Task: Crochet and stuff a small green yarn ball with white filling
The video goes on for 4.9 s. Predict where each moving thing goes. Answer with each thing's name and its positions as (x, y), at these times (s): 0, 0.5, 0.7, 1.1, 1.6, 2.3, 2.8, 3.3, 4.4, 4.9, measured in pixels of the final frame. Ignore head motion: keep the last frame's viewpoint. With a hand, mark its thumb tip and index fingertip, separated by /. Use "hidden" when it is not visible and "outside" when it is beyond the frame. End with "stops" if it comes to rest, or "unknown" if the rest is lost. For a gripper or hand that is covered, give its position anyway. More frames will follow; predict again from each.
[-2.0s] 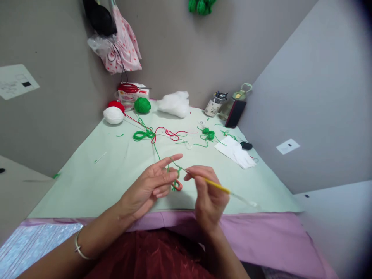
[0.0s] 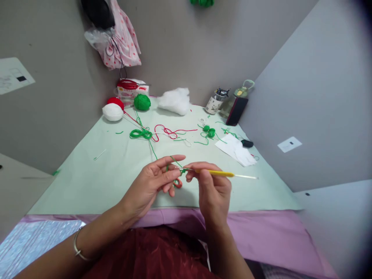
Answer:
yellow-handled crochet hook: (219, 174) (225, 186) (216, 175) (229, 173) (221, 187) (202, 194) (221, 172) (224, 174) (224, 176) (217, 172)
left hand: (185, 170)/(186, 157) (182, 169)/(184, 158) (185, 172)/(185, 155) (181, 168)/(185, 160) (182, 168)/(182, 152) (184, 171)/(184, 157) (182, 169)/(184, 157) (180, 168)/(183, 161) (182, 170)/(181, 172) (186, 173)/(183, 172)
right hand: (200, 169)/(191, 168) (199, 175)/(189, 170) (199, 170)/(189, 169) (212, 168)/(201, 168) (196, 179)/(188, 171) (185, 179)/(177, 172) (206, 167)/(197, 167) (208, 170)/(199, 172) (206, 171)/(196, 172) (206, 168)/(197, 170)

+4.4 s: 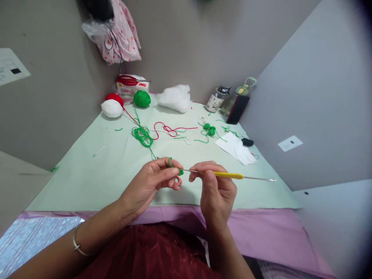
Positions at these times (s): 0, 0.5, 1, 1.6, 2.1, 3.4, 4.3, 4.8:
yellow-handled crochet hook: (226, 175) (218, 171) (218, 169) (219, 170) (219, 171) (227, 182) (223, 175) (223, 174)
left hand: (182, 168)/(181, 170) (186, 171)/(183, 170) (184, 168)/(182, 170) (184, 171)/(180, 172) (182, 167)/(180, 173) (177, 160)/(182, 174) (183, 170)/(180, 171) (183, 170)/(180, 170)

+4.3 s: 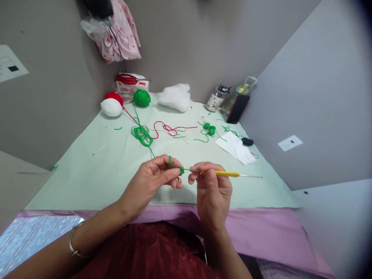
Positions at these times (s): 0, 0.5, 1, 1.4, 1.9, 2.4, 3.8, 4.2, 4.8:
yellow-handled crochet hook: (223, 174) (223, 173) (219, 174) (220, 173) (207, 177) (207, 172) (231, 174) (223, 174) (218, 175)
small green crochet piece: (181, 170) (181, 171) (182, 172) (181, 171) (181, 174) (182, 170) (212, 175) (199, 171) (193, 170)
loose loops of green yarn: (142, 135) (142, 135) (142, 135) (142, 135) (142, 135) (142, 135) hidden (107, 124) (107, 124)
left hand: (183, 169)/(180, 170) (183, 169)/(180, 169) (186, 173)/(182, 171) (184, 172)/(180, 167) (188, 175)/(178, 146) (178, 163)/(175, 145) unknown
right hand: (209, 168)/(199, 171) (209, 168)/(200, 170) (205, 169)/(197, 170) (209, 167)/(200, 169) (185, 173)/(185, 172) (185, 167)/(188, 166) (215, 172)/(216, 173) (202, 169)/(205, 169) (197, 168)/(200, 168)

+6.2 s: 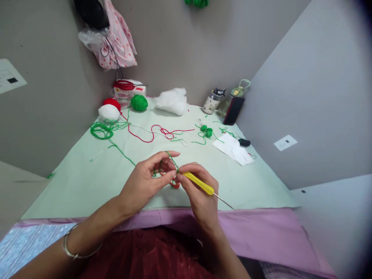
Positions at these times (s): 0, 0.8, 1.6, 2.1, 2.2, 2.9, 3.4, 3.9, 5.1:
yellow-handled crochet hook: (199, 183) (199, 180) (198, 182) (199, 178) (200, 178) (202, 177) (202, 179) (201, 187) (212, 177)
small green crochet piece: (177, 172) (175, 177) (173, 179) (177, 177) (177, 176) (182, 173) (180, 170) stops
right hand: (177, 175)/(179, 175) (176, 179)/(181, 176) (175, 182)/(180, 179) (178, 178)/(184, 178) (178, 177)/(185, 178) (181, 174)/(188, 175) (181, 171)/(187, 171) (181, 174)/(183, 175) (189, 171)/(184, 167)

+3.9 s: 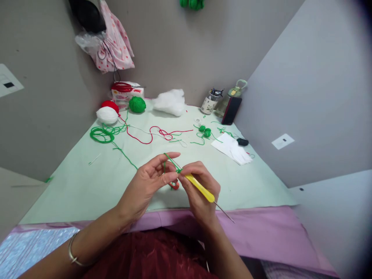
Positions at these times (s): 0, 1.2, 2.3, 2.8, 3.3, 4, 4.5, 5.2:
yellow-handled crochet hook: (199, 188) (210, 178) (205, 193) (209, 179) (188, 206) (204, 194) (214, 166) (211, 178)
right hand: (180, 175)/(181, 177) (187, 172)/(182, 168) (183, 178)/(176, 171) (191, 171)/(185, 170) (182, 183)/(174, 176) (188, 176)/(180, 171) (199, 166)/(189, 168) (192, 170)/(183, 170)

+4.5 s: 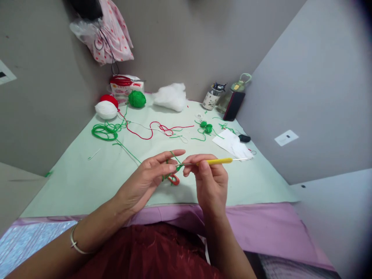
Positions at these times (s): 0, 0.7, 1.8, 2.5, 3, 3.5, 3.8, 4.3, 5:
yellow-handled crochet hook: (216, 162) (213, 174) (190, 202) (213, 183) (215, 163) (225, 174) (210, 181) (211, 172) (221, 168)
right hand: (200, 161)/(190, 163) (193, 166)/(183, 165) (183, 177)/(175, 171) (191, 171)/(184, 166) (200, 162)/(191, 165) (197, 170)/(188, 167) (185, 171)/(178, 166) (193, 164)/(186, 164) (199, 166)/(190, 166)

